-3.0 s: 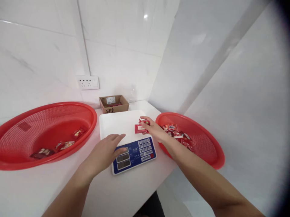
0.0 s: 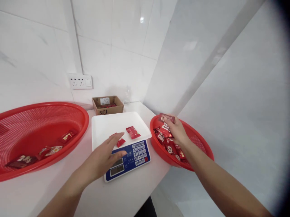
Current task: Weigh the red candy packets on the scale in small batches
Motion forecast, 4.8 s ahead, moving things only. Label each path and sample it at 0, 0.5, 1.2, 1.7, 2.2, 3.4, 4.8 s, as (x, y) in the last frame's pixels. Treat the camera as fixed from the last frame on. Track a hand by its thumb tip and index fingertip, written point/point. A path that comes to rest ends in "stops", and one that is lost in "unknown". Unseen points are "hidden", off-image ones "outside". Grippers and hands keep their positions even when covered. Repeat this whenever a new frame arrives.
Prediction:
handful of red candy packets: (166, 124) (116, 133) (98, 131) (114, 138) (86, 129) (126, 136) (125, 134)
red polka-dot candy packet: hidden hidden hidden hidden (83, 122) (96, 127) (145, 133)
left hand: (124, 150)/(123, 133) (116, 135)/(119, 128) (106, 131)/(100, 121) (122, 139)/(118, 130) (85, 122)/(88, 121) (101, 127)/(98, 117) (115, 143)/(115, 130)
right hand: (165, 117)/(165, 115) (120, 130)/(119, 124) (134, 138)/(124, 130) (123, 146)/(122, 144) (137, 141)/(132, 140) (136, 137)/(128, 132) (153, 136)/(148, 135)

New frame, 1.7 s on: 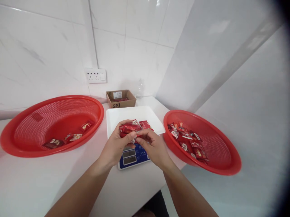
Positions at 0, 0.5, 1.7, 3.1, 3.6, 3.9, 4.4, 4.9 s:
handful of red candy packets: (129, 130) (103, 119) (139, 129) stops
red polka-dot candy packet: hidden (99, 113) (110, 118) (158, 128) (152, 131) stops
left hand: (136, 131)/(132, 122) (101, 113)/(104, 112) (116, 118)/(112, 109) (129, 134)/(129, 122) (129, 135)/(130, 123) (128, 135)/(130, 123) (125, 131)/(127, 122) (123, 131)/(126, 123)
right hand: (136, 139)/(135, 136) (150, 134)/(145, 134) (148, 130)/(140, 125) (168, 131)/(162, 129) (162, 138)/(154, 134) (161, 137)/(153, 133) (159, 134)/(156, 133) (160, 136)/(156, 132)

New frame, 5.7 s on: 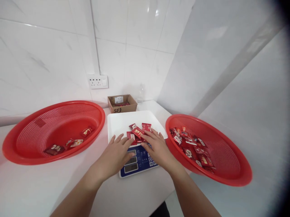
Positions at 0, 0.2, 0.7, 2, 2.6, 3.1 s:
left hand: (134, 153)/(136, 141) (128, 147)/(129, 136) (122, 135)/(120, 126) (133, 142)/(135, 136) (130, 125)/(137, 127) (158, 139)/(154, 129)
right hand: (142, 142)/(139, 136) (153, 139)/(149, 133) (179, 147)/(176, 143) (178, 148)/(174, 143) stops

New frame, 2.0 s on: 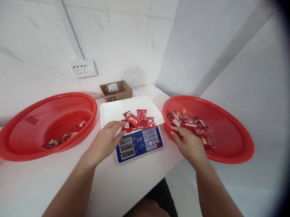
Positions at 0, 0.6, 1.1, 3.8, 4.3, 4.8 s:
red plastic basket: hidden outside outside hidden hidden (53, 143)
left hand: (125, 130)/(127, 124) (123, 114)/(131, 114) (153, 124)/(149, 114) unknown

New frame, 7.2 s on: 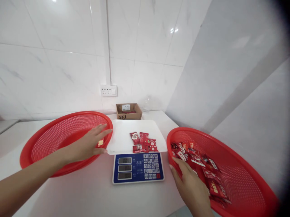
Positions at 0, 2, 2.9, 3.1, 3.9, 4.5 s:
handful of red candy packets: (101, 142) (100, 135) stops
small bunch of red candy packets: hidden hidden hidden hidden (192, 166) (185, 153)
left hand: (106, 149)/(111, 130) (96, 155)/(100, 142) (126, 153)/(127, 136) (121, 150)/(123, 136) stops
right hand: (174, 165)/(172, 159) (173, 165)/(173, 159) (205, 178)/(202, 161) (203, 188)/(196, 167) (196, 172)/(187, 165) unknown

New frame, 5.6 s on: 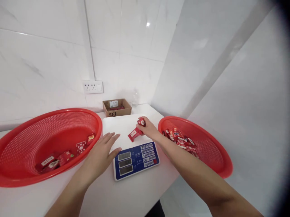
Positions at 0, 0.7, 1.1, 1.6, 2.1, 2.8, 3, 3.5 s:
small bunch of red candy packets: (137, 129) (133, 133) stops
small bunch of red candy packets: hidden hidden hidden hidden hidden (184, 133) (163, 127) (144, 124)
right hand: (137, 125)/(138, 119) (137, 135)/(138, 121) (159, 127)/(157, 118) (189, 157)/(184, 146) unknown

